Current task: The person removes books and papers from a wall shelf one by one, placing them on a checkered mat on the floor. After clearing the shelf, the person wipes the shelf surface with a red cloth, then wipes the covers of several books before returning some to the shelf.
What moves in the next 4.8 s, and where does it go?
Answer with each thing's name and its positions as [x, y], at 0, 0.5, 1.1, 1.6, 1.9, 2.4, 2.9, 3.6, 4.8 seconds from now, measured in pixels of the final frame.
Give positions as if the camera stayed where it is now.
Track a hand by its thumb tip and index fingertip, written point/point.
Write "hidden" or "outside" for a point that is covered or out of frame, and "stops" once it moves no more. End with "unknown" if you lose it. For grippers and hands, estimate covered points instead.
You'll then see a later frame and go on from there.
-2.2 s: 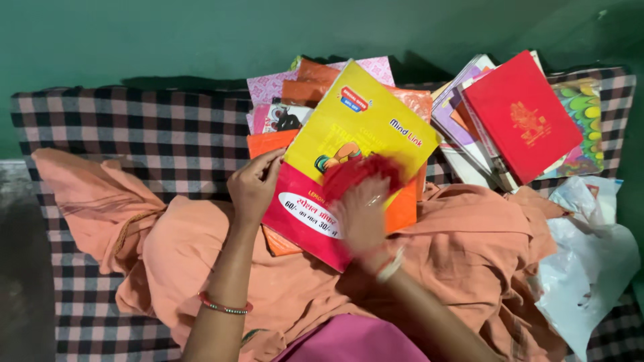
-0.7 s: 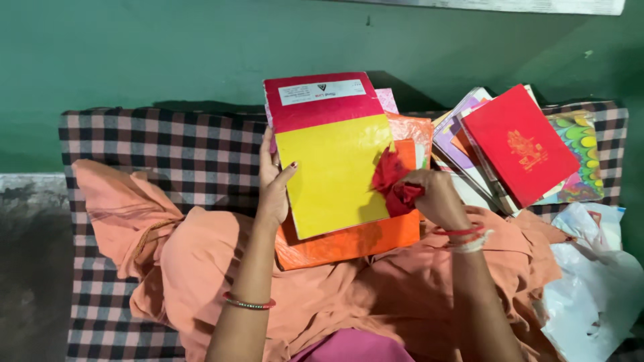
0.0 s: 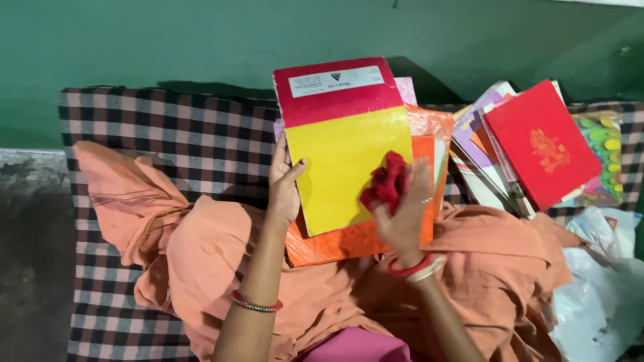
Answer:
yellow and red notebook: [345, 144] [353, 141] [342, 162] [341, 166] [337, 177] [343, 173] [345, 178] [345, 197] [348, 198]
red cloth: [387, 185] [403, 135] [283, 148] [251, 136] [371, 110] [366, 151] [335, 141] [336, 123] [254, 160]
left hand: [307, 160]/[292, 126] [302, 161]/[299, 136] [301, 170]/[293, 152] [299, 178]/[286, 155] [286, 161]/[293, 145] [295, 168]/[291, 148] [291, 167]/[290, 150] [262, 170]/[286, 155] [244, 177]/[276, 155]
right hand: [375, 199]/[416, 163] [378, 156]/[392, 129] [292, 171]/[278, 148] [268, 160]/[257, 143] [367, 121]/[373, 106] [358, 175]/[366, 154] [330, 170]/[333, 153] [325, 136]/[324, 122] [274, 181]/[258, 163]

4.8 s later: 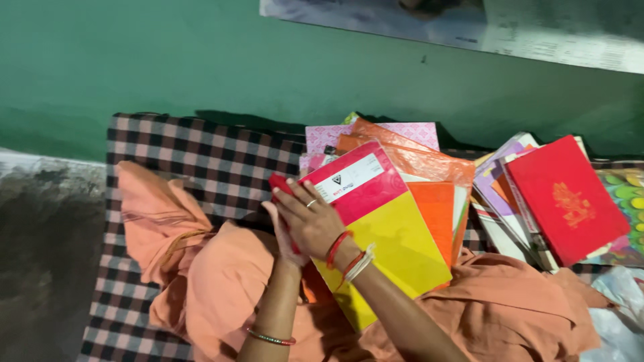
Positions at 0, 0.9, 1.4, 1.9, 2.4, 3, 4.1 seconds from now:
yellow and red notebook: [366, 233] [362, 231] [372, 189] [407, 208] [402, 216] [365, 215] [356, 211]
red cloth: [282, 189] [343, 221] [377, 192] [420, 198] [374, 176] [390, 196] [458, 173]
left hand: [268, 204]/[299, 185] [281, 199]/[305, 179] [259, 194]/[272, 186] [355, 166]/[332, 154] [343, 194]/[337, 187] [295, 203]/[292, 202] [288, 201]/[287, 197]
right hand: [299, 211]/[285, 192] [345, 256]/[336, 230] [382, 221]/[368, 201] [419, 226]/[417, 199] [366, 206]/[370, 187] [391, 231]/[387, 204] [450, 182]/[463, 164]

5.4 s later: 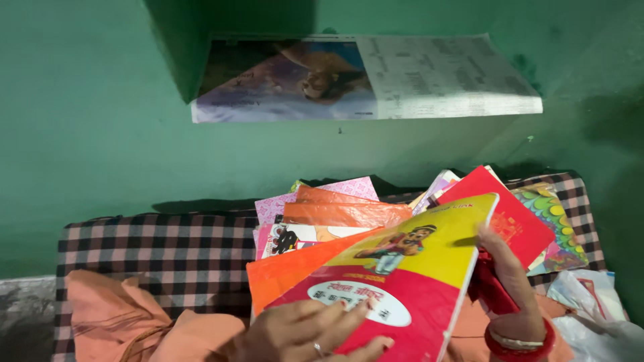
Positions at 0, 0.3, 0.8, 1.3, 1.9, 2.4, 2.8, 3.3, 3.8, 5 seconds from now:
yellow and red notebook: [397, 282] [446, 234] [479, 112] [457, 82] [452, 68] [454, 71] [458, 52] hidden hidden hidden
red cloth: [490, 284] [512, 291] [510, 172] [483, 129] [481, 114] [480, 121] [425, 184] [369, 235] [371, 235] [385, 201]
orange covered notebook: [297, 271] [297, 271] [297, 271] [297, 271] [297, 271] [297, 271] [297, 271] [315, 298] [317, 304] [310, 246]
left hand: [343, 316]/[384, 336] [367, 288]/[393, 280] [379, 126]/[404, 94] [405, 120]/[405, 97] [408, 98]/[409, 81] [416, 112]/[414, 78] [348, 164]/[353, 136] [258, 267]/[233, 254] [254, 289]/[243, 274] [248, 253]/[252, 240]
right hand: [491, 222]/[447, 232] [503, 235]/[489, 233] [528, 137]/[518, 136] [490, 110]/[493, 119] [489, 96]/[499, 106] [498, 100]/[501, 110] [438, 166]/[431, 176] [369, 244]/[376, 225] [372, 242]/[377, 226] [376, 211]/[396, 192]

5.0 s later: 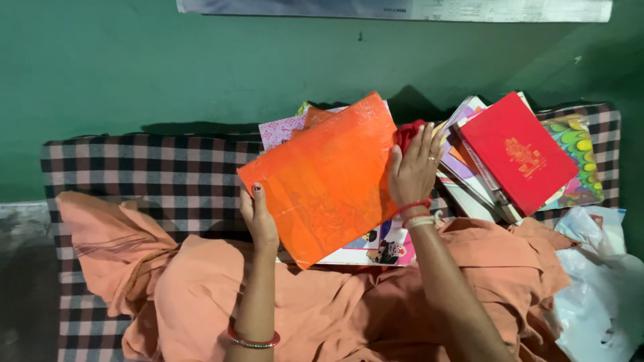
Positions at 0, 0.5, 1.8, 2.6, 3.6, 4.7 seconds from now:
red cloth: [408, 136] [332, 124] [431, 195] [310, 180] [260, 194] [297, 188]
orange covered notebook: [324, 181] [330, 190] [391, 114] [342, 168] [340, 176] [349, 188]
left hand: [257, 186]/[261, 173] [257, 193]/[259, 183] [327, 204]/[328, 209] [255, 177]/[260, 166] [224, 183]/[254, 171] [268, 194]/[267, 181]
right hand: [396, 146]/[420, 126] [326, 147]/[330, 111] [437, 192]/[447, 179] [296, 219]/[304, 182] [271, 226]/[252, 201] [301, 212]/[294, 182]

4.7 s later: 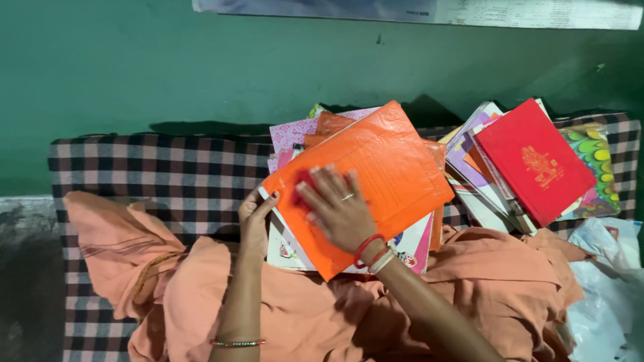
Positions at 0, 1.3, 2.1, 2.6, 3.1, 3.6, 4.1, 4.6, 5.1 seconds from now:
red cloth: [306, 189] [451, 180] [392, 143] [419, 178] [285, 178] [409, 186] [427, 183] [465, 190] hidden
orange covered notebook: [357, 188] [349, 192] [348, 194] [342, 195] [351, 195] [347, 203] [364, 212] [408, 218] [392, 186]
left hand: [276, 193]/[275, 180] [275, 187]/[272, 175] [274, 189]/[271, 180] [270, 189]/[270, 181] [262, 189]/[267, 180] [261, 190]/[268, 184] [297, 214]/[284, 204] [363, 200]/[350, 177] [324, 248]/[348, 244]
right hand: [310, 213]/[303, 183] [445, 188]/[472, 170] [374, 162]/[393, 133] [405, 195]/[426, 169] [289, 212]/[285, 175] [384, 199]/[419, 179] [403, 203]/[432, 180] [477, 188]/[470, 183] [448, 205]/[437, 198]

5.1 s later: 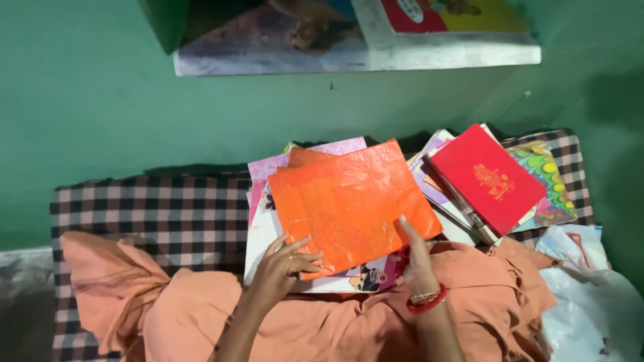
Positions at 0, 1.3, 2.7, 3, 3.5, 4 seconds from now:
red cloth: hidden [504, 87] [381, 199] [372, 195] [348, 179] [317, 223]
orange covered notebook: [352, 206] [460, 35] hidden hidden hidden hidden
left hand: [295, 268]/[316, 261] [420, 86]/[400, 51] [271, 200]/[263, 177] [260, 219]/[249, 195] [253, 216]/[249, 194] [221, 216]/[248, 196]
right hand: [403, 219]/[395, 215] [492, 86]/[514, 70] [374, 204]/[384, 176] [360, 216]/[363, 201] [313, 207]/[339, 177] [310, 245]/[305, 226]

